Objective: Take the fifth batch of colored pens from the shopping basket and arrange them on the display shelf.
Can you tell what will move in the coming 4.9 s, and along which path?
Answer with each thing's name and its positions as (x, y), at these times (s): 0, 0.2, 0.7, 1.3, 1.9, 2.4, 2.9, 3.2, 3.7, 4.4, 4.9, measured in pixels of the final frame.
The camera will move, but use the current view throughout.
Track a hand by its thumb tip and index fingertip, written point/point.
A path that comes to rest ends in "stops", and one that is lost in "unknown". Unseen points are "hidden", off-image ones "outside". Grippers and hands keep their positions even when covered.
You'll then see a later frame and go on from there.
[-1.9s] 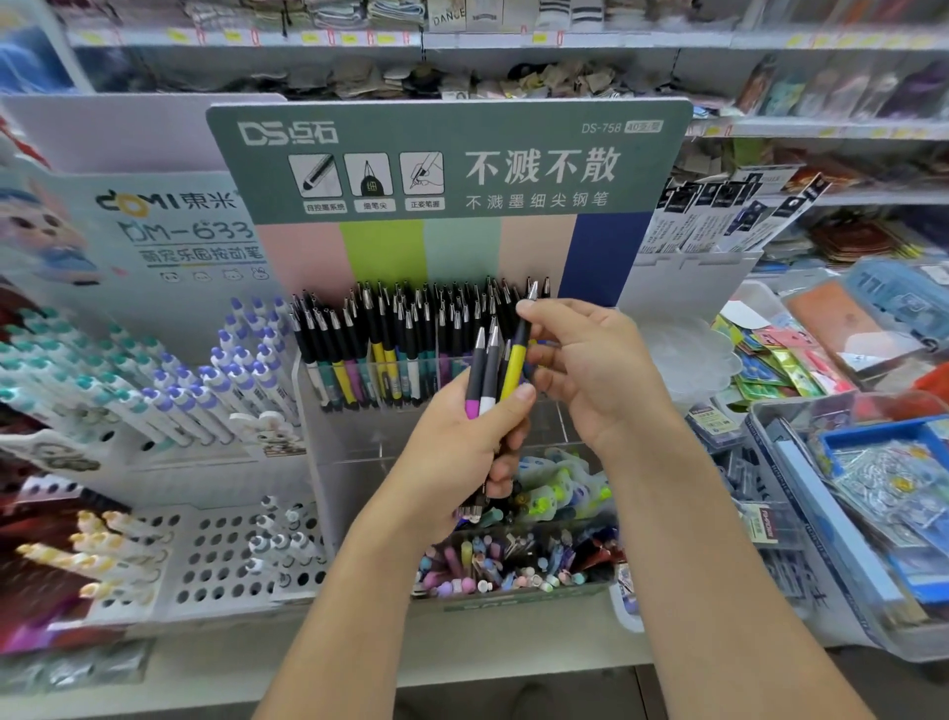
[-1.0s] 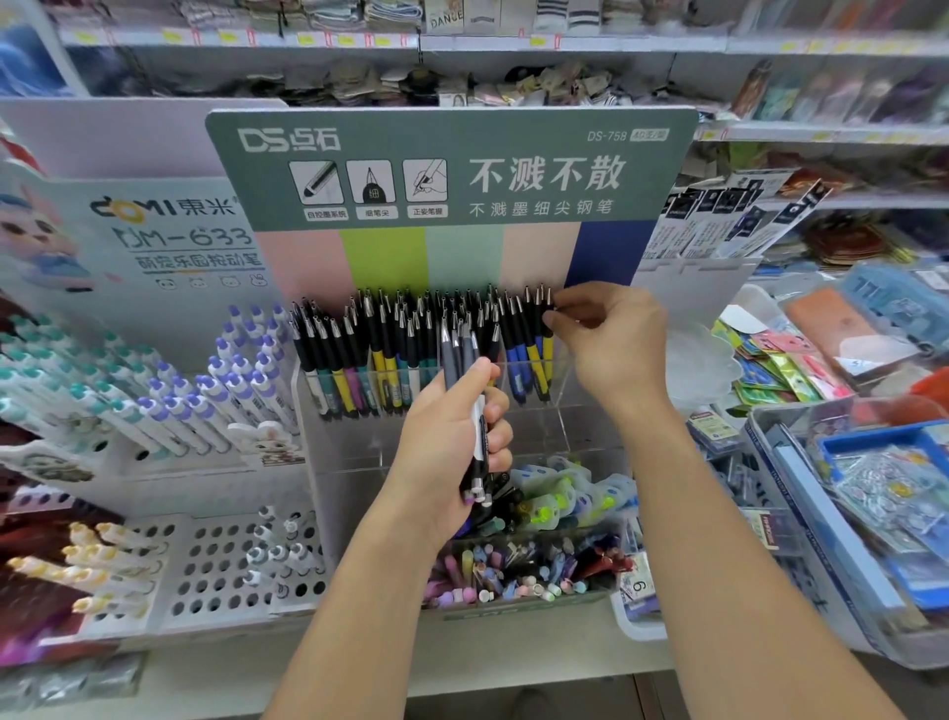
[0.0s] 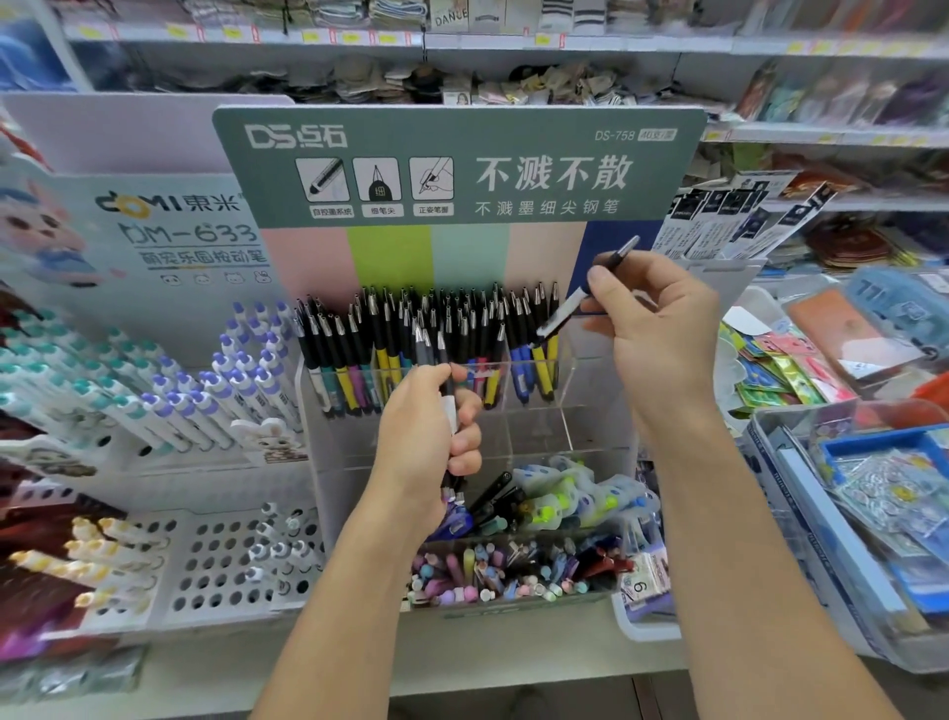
white and black pen: (584, 291) (534, 320) (528, 333) hidden hidden hidden hidden hidden hidden hidden hidden
white and black pen: (446, 389) (451, 392) (476, 394) (579, 327) (526, 348) stops
white and black pen: hidden hidden hidden (459, 365) (475, 366) (486, 384) (573, 332) (561, 324) (537, 352) stops
purple and black pen: (426, 364) (427, 364) (445, 384) (448, 375) (456, 370) (461, 363) (449, 375) (450, 398) (487, 374) (619, 296) (546, 354)
left hand: (449, 376)/(466, 377) (451, 377)/(469, 374) (478, 363)/(497, 364) (477, 361)/(505, 375) (480, 350)/(500, 351) (487, 363)/(524, 376) (470, 359)/(503, 382) (447, 368)/(470, 384) (478, 355)/(522, 361) (476, 340)/(496, 337) (468, 349)/(488, 352)
right hand: (595, 277)/(594, 267) (542, 299)/(540, 287) (524, 328)/(535, 312) (624, 290)/(613, 295) (525, 309)/(527, 311) (549, 298)/(542, 336) (602, 299)/(589, 304) (577, 292)/(577, 281) (528, 331)/(536, 326) (647, 268)/(640, 273) (547, 331)/(538, 328)

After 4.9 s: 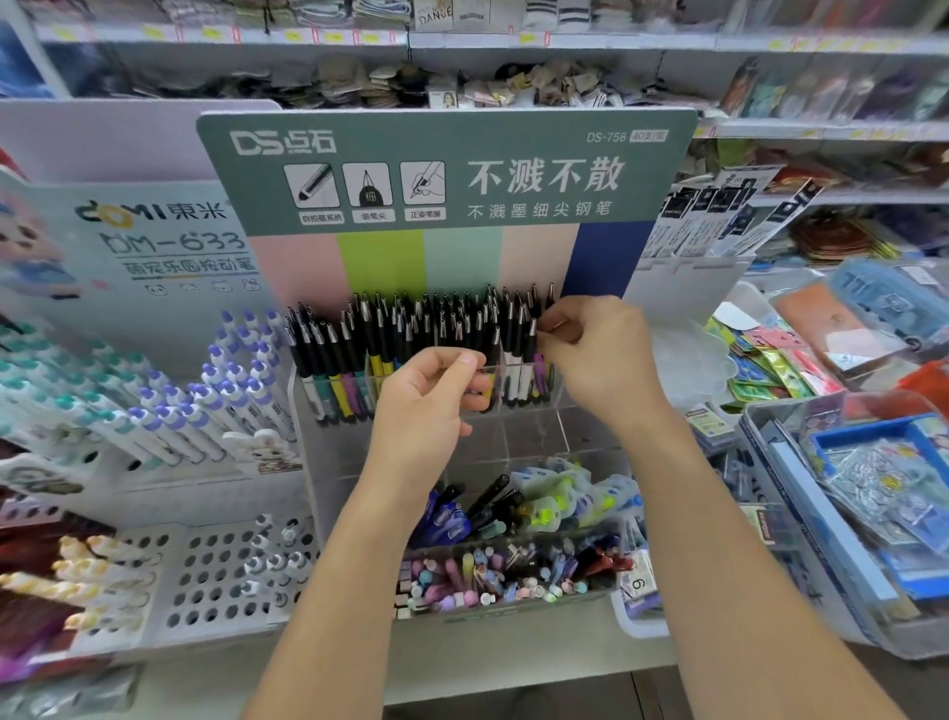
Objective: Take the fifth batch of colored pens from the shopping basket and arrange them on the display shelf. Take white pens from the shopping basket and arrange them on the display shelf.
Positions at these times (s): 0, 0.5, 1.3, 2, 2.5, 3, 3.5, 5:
left hand: (462, 354)/(482, 356) (689, 405)/(707, 421) outside outside outside outside outside outside
right hand: (541, 333)/(532, 330) (790, 458)/(794, 452) outside outside outside outside outside outside

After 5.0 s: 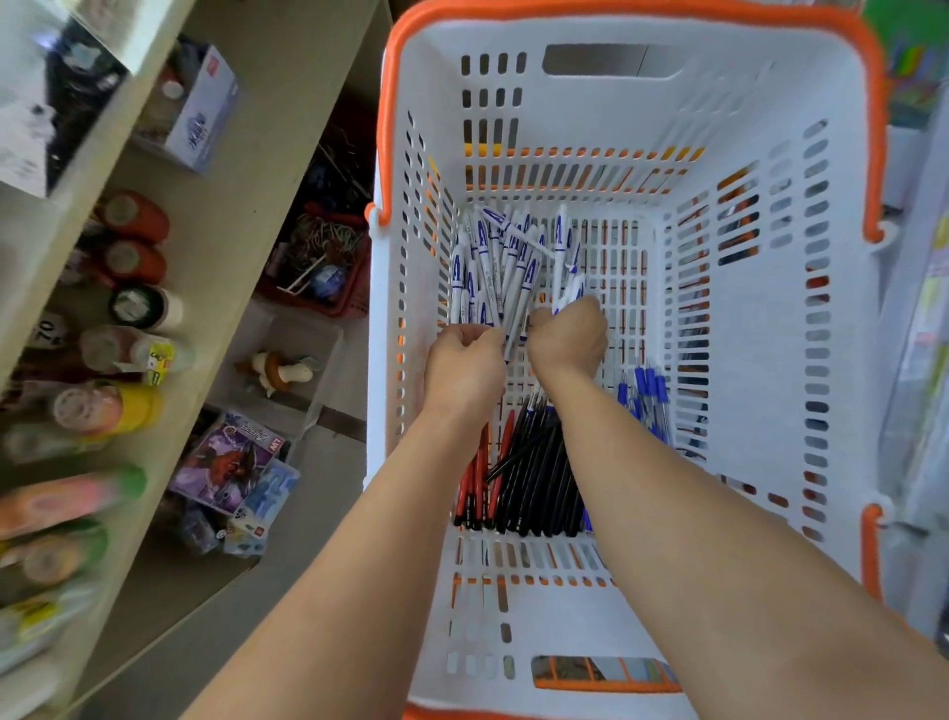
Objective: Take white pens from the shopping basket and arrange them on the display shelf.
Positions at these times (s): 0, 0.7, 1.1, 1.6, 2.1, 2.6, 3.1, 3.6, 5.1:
bunch of white pens with blue labels: (564, 290) (571, 374) (558, 374) (535, 361) (570, 327) (563, 360) outside hidden hidden
left hand: (494, 334)/(499, 329) (509, 348)/(562, 383) (631, 328)/(553, 356) (578, 349)/(579, 348) (634, 378)/(629, 375) (593, 463)/(556, 459) outside unknown
right hand: (547, 310)/(571, 309) (542, 365)/(540, 380) (548, 399)/(546, 418) (602, 386)/(564, 403) (717, 304)/(625, 321) (617, 189)/(458, 248) unknown

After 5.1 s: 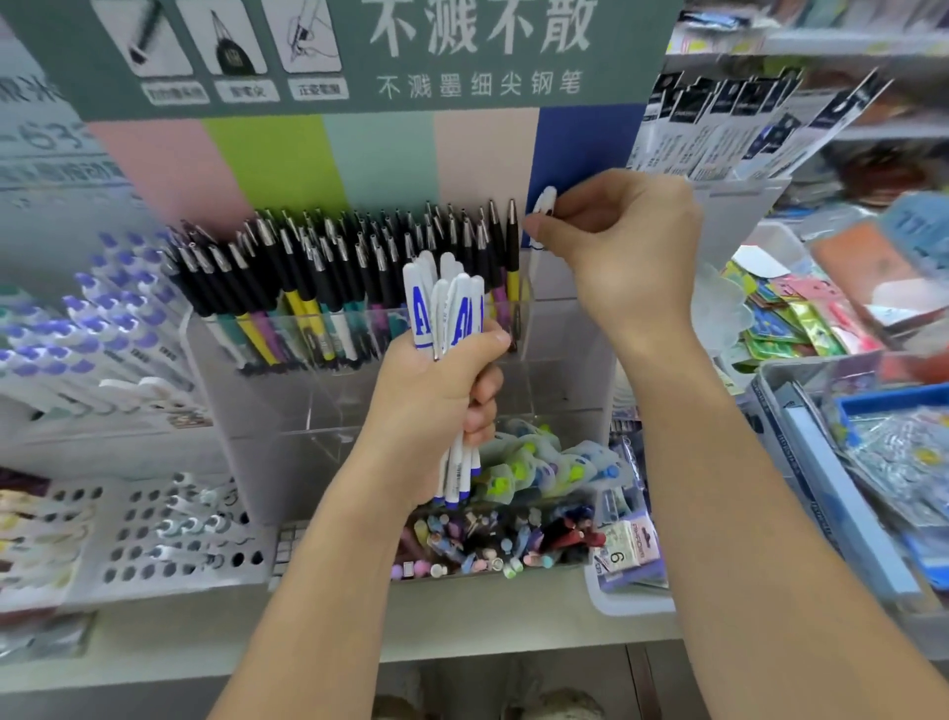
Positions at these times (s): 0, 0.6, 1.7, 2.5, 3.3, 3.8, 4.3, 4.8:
bunch of white pens with blue labels: (449, 364) (476, 356) (464, 326) (473, 325) (473, 326) (461, 326) (467, 328) (482, 316)
white pen with blue label: hidden hidden hidden (497, 312) (644, 195) (557, 247) (551, 265) (551, 265)
left hand: (499, 336)/(499, 345) (522, 325)/(528, 338) (520, 299)/(499, 322) (526, 296)/(512, 314) (535, 291)/(521, 344) (495, 290)/(472, 331) (499, 277)/(495, 311) (538, 267)/(546, 313)
right hand: (527, 213)/(549, 212) (521, 254)/(523, 276) (552, 211)/(559, 217) (573, 217)/(574, 213) (701, 111)/(694, 129) (566, 218)/(566, 212) (563, 219)/(557, 220) (553, 246)/(545, 264)

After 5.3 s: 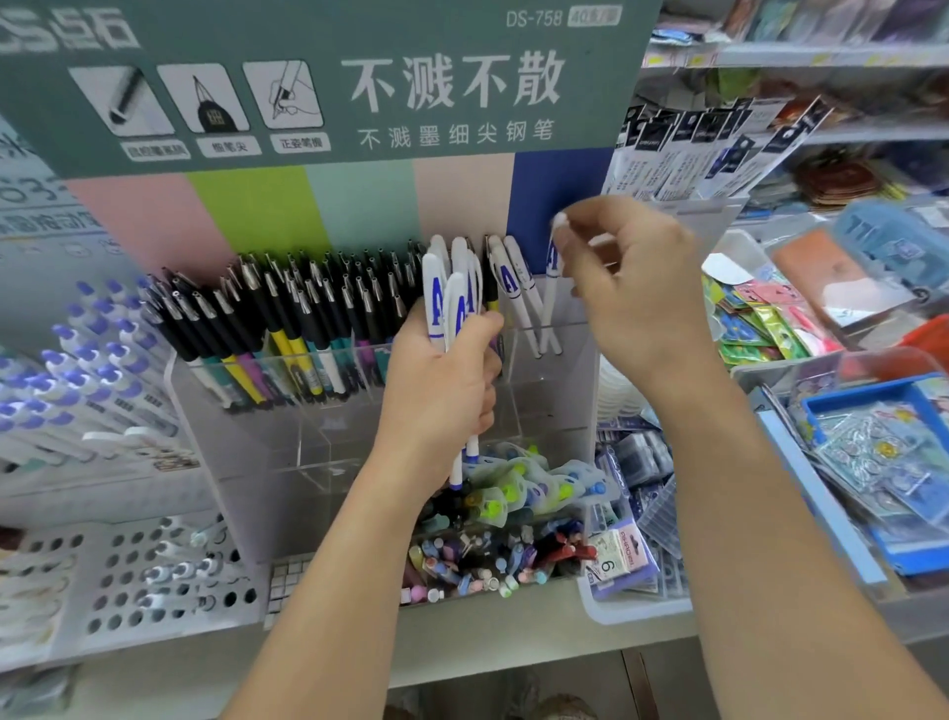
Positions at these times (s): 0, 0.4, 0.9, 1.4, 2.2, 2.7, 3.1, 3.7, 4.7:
bunch of white pens with blue labels: (454, 353) (457, 350) (456, 349) (455, 346) (448, 349) (467, 350) (485, 349) (464, 351) (481, 351)
white pen with blue label: (552, 282) (525, 286) (544, 310) (544, 310) (544, 310) (544, 310) (544, 310) (544, 310) hidden
white pen with blue label: hidden hidden (524, 320) (523, 283) (560, 262) (531, 269) (534, 269) (539, 268) hidden
white pen with blue label: hidden hidden hidden hidden hidden hidden (532, 300) (629, 216) (537, 267)
left hand: (487, 316)/(481, 328) (487, 309)/(488, 322) (488, 300)/(496, 304) (487, 296)/(498, 312) (486, 307)/(491, 328) (503, 295)/(503, 305) (532, 292)/(550, 309) (501, 295)/(527, 321) (532, 289)/(555, 321)
right hand: (564, 221)/(553, 227) (532, 243)/(518, 234) (543, 291)/(549, 256) (519, 253)/(534, 261) (577, 223)/(572, 230) (546, 260)/(542, 249) (531, 277)/(528, 285) (648, 181)/(660, 188) (547, 273)/(536, 279)

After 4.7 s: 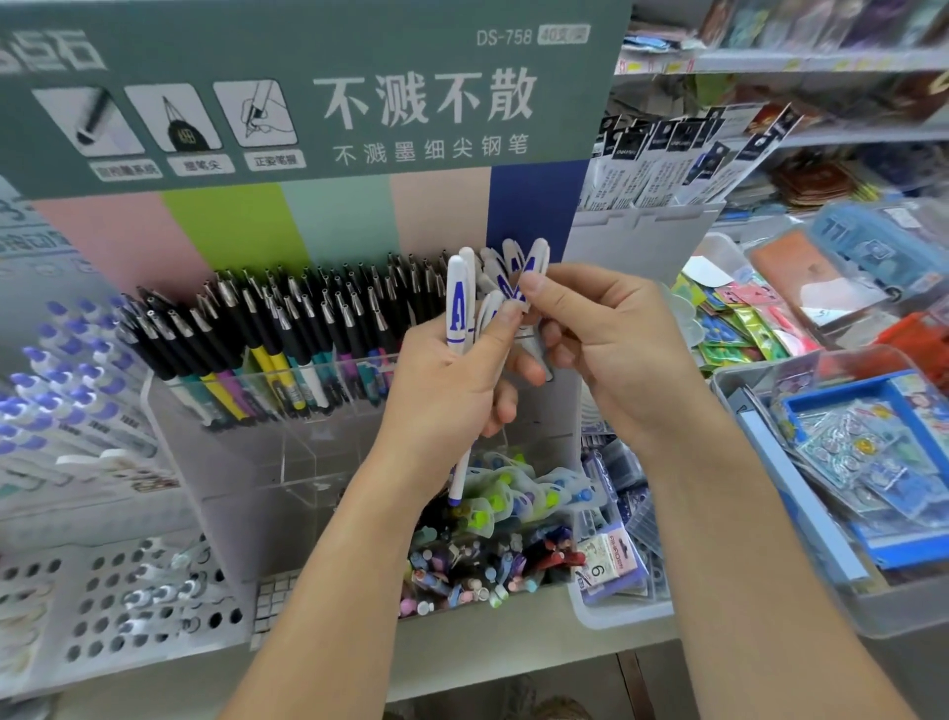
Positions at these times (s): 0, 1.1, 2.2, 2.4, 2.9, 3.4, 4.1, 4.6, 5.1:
bunch of white pens with blue labels: (463, 364) (438, 365) (471, 345) (444, 351) (454, 359) (450, 354) (446, 353) (447, 361) (469, 355)
white pen with blue label: hidden hidden (571, 347) (665, 253) (541, 298) stops
white pen with blue label: hidden hidden hidden hidden (466, 335) (457, 333) (627, 231) (603, 232) (559, 281)
left hand: (511, 301)/(535, 331) (460, 313)/(470, 332) (509, 293)/(546, 333) (470, 298)/(496, 352) (476, 304)/(516, 325) (467, 307)/(511, 340) (467, 310)/(507, 340) (466, 305)/(504, 343) (467, 330)/(490, 342)
right hand: (526, 284)/(515, 290) (527, 272)/(533, 261) (574, 258)/(562, 279) (695, 189)/(681, 200) (545, 244)/(542, 245) (579, 241)/(561, 259) (646, 188)/(630, 220) (612, 180)/(603, 212) (565, 237)/(559, 262)

